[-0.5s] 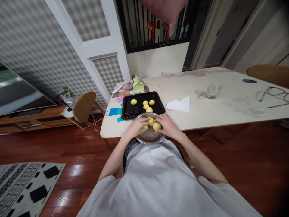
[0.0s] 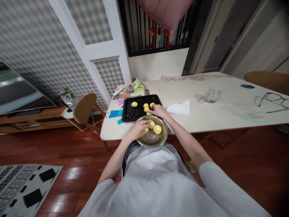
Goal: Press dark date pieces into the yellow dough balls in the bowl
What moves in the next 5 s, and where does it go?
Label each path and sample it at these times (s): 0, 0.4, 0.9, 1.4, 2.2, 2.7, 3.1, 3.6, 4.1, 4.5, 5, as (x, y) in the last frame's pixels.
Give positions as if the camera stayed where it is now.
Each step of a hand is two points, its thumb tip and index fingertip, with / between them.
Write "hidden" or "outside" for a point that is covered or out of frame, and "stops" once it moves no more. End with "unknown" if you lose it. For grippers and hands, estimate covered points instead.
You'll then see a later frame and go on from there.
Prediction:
yellow dough ball: (149, 113) (152, 111) (148, 135) stops
yellow dough ball: (146, 109) (146, 109) (146, 109) (146, 109) (146, 109) (145, 110) (146, 109) (155, 134) (154, 136) stops
right hand: (148, 112)/(151, 110) (149, 114)/(150, 108) (150, 141)/(145, 134) (149, 138)/(146, 134) (151, 120)/(149, 122) (146, 111)/(141, 110) (147, 112)/(144, 108) (157, 136)/(151, 135) (156, 137)/(151, 136) (155, 112)/(150, 110) (154, 109)/(150, 106)

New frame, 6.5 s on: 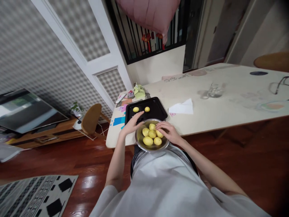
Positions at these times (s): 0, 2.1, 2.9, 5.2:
yellow dough ball: (136, 109) (137, 109) (146, 123) (145, 123)
left hand: (144, 122)/(145, 112) (138, 111)/(140, 106) (150, 125)/(151, 120) (146, 139)/(141, 133)
right hand: (158, 129)/(156, 131) (181, 122)/(172, 120) (163, 126)/(156, 121) outside

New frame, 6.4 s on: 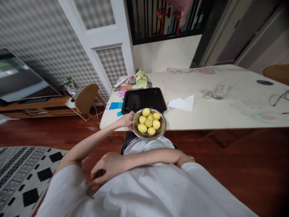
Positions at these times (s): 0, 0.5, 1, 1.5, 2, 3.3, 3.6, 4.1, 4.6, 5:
dark date piece: hidden hidden (135, 103) (146, 112) (152, 117) stops
dark date piece: hidden hidden hidden hidden hidden (133, 108) (135, 108) (146, 115) (146, 117) (146, 118)
left hand: (139, 123)/(136, 118) (134, 109)/(135, 109) (133, 105)/(138, 104) (146, 114)/(148, 111) (148, 117)/(151, 116) (133, 109)/(137, 108) (135, 108)/(138, 106) (146, 117)/(149, 114) (145, 118)/(148, 117) (133, 110)/(137, 108)
right hand: (92, 187)/(95, 182) (165, 112)/(162, 114) (167, 116)/(161, 116) (165, 115)/(160, 115) stops

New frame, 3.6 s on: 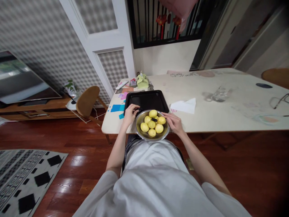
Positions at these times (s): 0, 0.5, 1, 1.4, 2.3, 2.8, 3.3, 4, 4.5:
dark date piece: (137, 110) (149, 117) (149, 120) stops
dark date piece: hidden hidden hidden hidden hidden (136, 112) (144, 115) (146, 118) (147, 123)
left hand: (138, 111)/(140, 109) (149, 119)/(152, 117) (148, 120)/(150, 119) (135, 112)/(139, 110) (138, 113)/(141, 113) (138, 112)/(140, 112) (142, 116)/(145, 115) (146, 121)/(147, 119) (146, 127)/(145, 125)

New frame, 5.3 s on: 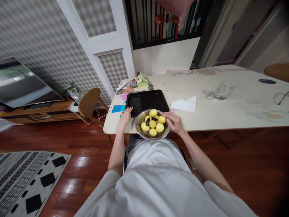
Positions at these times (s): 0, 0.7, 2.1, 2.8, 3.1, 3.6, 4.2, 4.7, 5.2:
dark date piece: hidden (133, 112) (132, 110) (155, 127) (155, 128) (154, 128) (152, 126) (154, 127) (153, 128)
left hand: (129, 114)/(134, 109) (129, 114)/(134, 109) (133, 111)/(135, 111) (156, 128)/(157, 129) (156, 130)/(157, 131) (154, 129)/(155, 130) (155, 128)/(159, 126) (159, 130)/(161, 125) (145, 115)/(147, 114)

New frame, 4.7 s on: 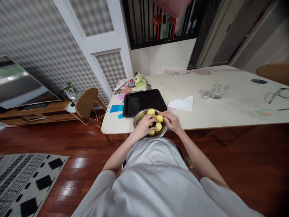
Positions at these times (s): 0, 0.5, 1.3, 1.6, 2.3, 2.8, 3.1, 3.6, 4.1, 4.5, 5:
left hand: (157, 129)/(159, 124) (143, 114)/(145, 113) (133, 113)/(138, 113) (131, 113)/(137, 112) (132, 113)/(136, 112) (133, 113)/(136, 112) (133, 113)/(136, 112) (133, 113)/(136, 112) (132, 113)/(136, 112) (133, 113)/(136, 112) (133, 111)/(138, 109)

